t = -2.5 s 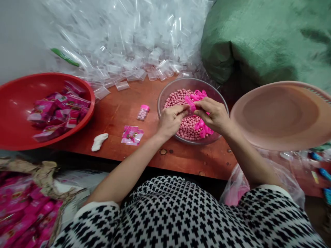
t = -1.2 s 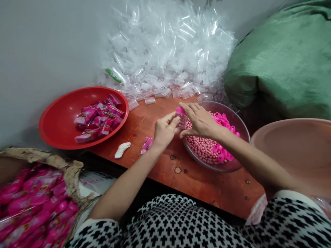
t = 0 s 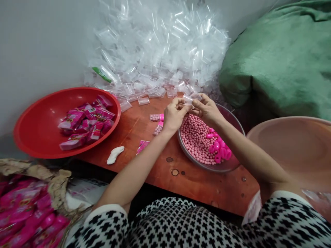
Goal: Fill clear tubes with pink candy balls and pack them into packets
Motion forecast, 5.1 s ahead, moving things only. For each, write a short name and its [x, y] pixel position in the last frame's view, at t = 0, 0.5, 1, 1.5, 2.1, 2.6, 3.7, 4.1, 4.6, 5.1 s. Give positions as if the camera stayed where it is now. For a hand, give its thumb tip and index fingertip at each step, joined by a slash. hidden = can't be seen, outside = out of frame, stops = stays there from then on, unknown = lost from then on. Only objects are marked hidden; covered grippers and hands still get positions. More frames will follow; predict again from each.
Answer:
clear plastic tube: [186, 101] [192, 111] [197, 123] [187, 122] [205, 123] [206, 123] [206, 122] [205, 127] [204, 131] [203, 127]
clear plastic tube: [195, 98] [218, 107] hidden hidden hidden [203, 129] hidden hidden hidden hidden
pink plastic cap: hidden hidden hidden hidden hidden hidden hidden [215, 125] [210, 131] [213, 124]
left hand: [192, 107]/[189, 104] [187, 112]/[182, 112] [194, 127]/[195, 127] [187, 120]/[188, 120] [205, 126]/[204, 125] [205, 127]/[205, 122] [207, 123]/[204, 119] [208, 129]/[210, 124] [206, 133]/[210, 131] [210, 126]/[208, 120]
right hand: [193, 100]/[195, 97] [217, 110]/[215, 102] [202, 130]/[197, 123] [192, 136]/[189, 134] [202, 132]/[201, 125] [212, 134]/[210, 134] [202, 136]/[198, 135] [215, 131]/[213, 123] [208, 136]/[212, 135] [230, 126]/[221, 120]

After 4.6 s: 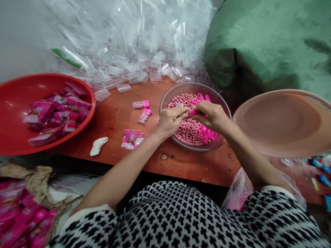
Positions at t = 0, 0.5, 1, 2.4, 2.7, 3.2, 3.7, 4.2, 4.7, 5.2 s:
clear plastic tube: [185, 113] [183, 107] [180, 108] [177, 103] [140, 93] [136, 108] stops
clear plastic tube: hidden hidden hidden hidden [179, 108] [178, 102] [191, 108] [190, 110] [186, 105] [189, 108]
pink plastic cap: [192, 112] [193, 103] [187, 102] [183, 97] [144, 87] [145, 104] stops
left hand: [189, 114]/[193, 112] [190, 106]/[190, 101] [185, 106]/[187, 102] [179, 101]/[183, 96] [145, 91]/[145, 88] [171, 104]/[173, 94] [192, 116]/[192, 107] [189, 117]/[193, 112] [189, 108]/[189, 104] [194, 110]/[191, 107]
right hand: [191, 117]/[195, 117] [208, 103]/[202, 100] [185, 96]/[184, 102] [182, 85]/[177, 101] [176, 106]/[185, 109] [178, 108]/[181, 101] [187, 127]/[190, 124] [198, 106]/[198, 103] [203, 111]/[201, 112] [200, 113]/[200, 113]

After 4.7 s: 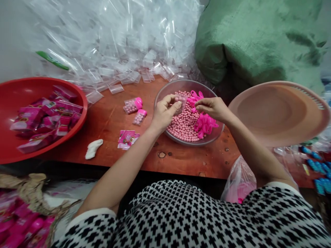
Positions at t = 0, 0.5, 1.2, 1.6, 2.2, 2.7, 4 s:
clear plastic tube: [180, 101] [182, 104] [177, 100] [178, 101] [181, 108] [180, 105] [140, 99]
pink plastic cap: hidden hidden hidden hidden [188, 106] [188, 101] [143, 91]
left hand: [183, 104]/[182, 100] [187, 105]/[184, 103] [178, 99]/[176, 96] [178, 100]/[179, 97] [185, 110]/[189, 106] [185, 105]/[187, 100] [140, 95]/[143, 92]
right hand: [197, 106]/[195, 108] [194, 109]/[194, 109] [180, 114]/[178, 115] [180, 107]/[179, 107] [189, 111]/[190, 110] [195, 109]/[192, 99] [188, 76]/[187, 83]

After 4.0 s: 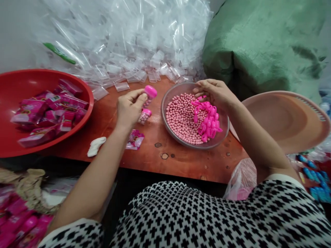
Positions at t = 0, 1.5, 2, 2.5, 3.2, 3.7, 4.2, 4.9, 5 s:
clear plastic tube: [147, 99] [137, 109] stops
clear plastic tube: hidden hidden hidden hidden hidden [190, 116] [183, 98] stops
clear plastic tube: hidden [151, 62] [192, 121] [197, 115] [208, 105] [197, 110] [194, 111] [189, 113] [197, 105]
pink plastic cap: [151, 91] [144, 104] stops
right hand: [198, 80]/[195, 87] [158, 69]/[157, 67] [193, 123]/[193, 122] [196, 117]/[192, 120] [202, 110]/[203, 105] [198, 116]/[188, 117] [187, 118]/[184, 119] [187, 117]/[186, 114] [193, 112]/[193, 104]

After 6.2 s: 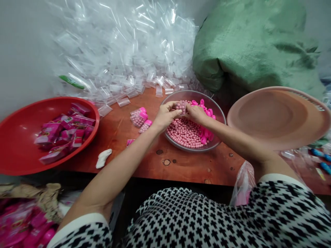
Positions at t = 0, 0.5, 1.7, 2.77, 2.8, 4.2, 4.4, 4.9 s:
clear plastic tube: [180, 107] [180, 108] [182, 110] [182, 110] [183, 112] [182, 117] [184, 119] [179, 119]
pink plastic cap: hidden hidden [191, 109] [194, 107] [194, 106] [189, 113] [191, 116] [185, 113]
left hand: [184, 112]/[182, 105] [184, 113]/[182, 107] [185, 113]/[185, 108] [187, 112]/[188, 108] [188, 114]/[189, 109] [190, 117]/[191, 111] [189, 120]/[192, 116] [185, 116]/[189, 113]
right hand: [182, 115]/[184, 111] [189, 134]/[187, 137] [192, 114]/[191, 114] [195, 109]/[194, 107] [196, 108]/[194, 106] [201, 112]/[198, 109] [192, 111]/[189, 118] [183, 102]/[180, 114]

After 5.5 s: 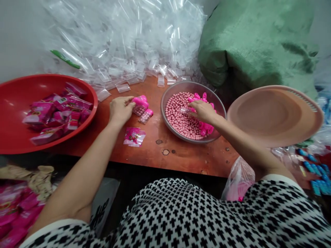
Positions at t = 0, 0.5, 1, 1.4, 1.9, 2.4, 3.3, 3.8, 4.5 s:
clear plastic tube: [130, 103] [125, 109] stops
clear plastic tube: [185, 110] [188, 104] [187, 102] [185, 102] [188, 102] [187, 103] [187, 102] [187, 104] [187, 109]
pink plastic cap: [138, 101] [133, 106] stops
left hand: [140, 101]/[135, 97] [186, 110]/[190, 104] [188, 102]/[187, 99] [187, 104]/[188, 99] [192, 107]/[190, 101] [191, 108]/[189, 101] [191, 106]/[190, 102] [190, 108]/[192, 102] [190, 111]/[194, 109]
right hand: [190, 113]/[188, 109] [193, 112]/[194, 108] [193, 106]/[196, 108] [195, 111]/[194, 109] [191, 105]/[191, 97] [185, 120]/[183, 123] [195, 111]/[192, 109] [196, 102]/[194, 98] [195, 111]/[196, 112]

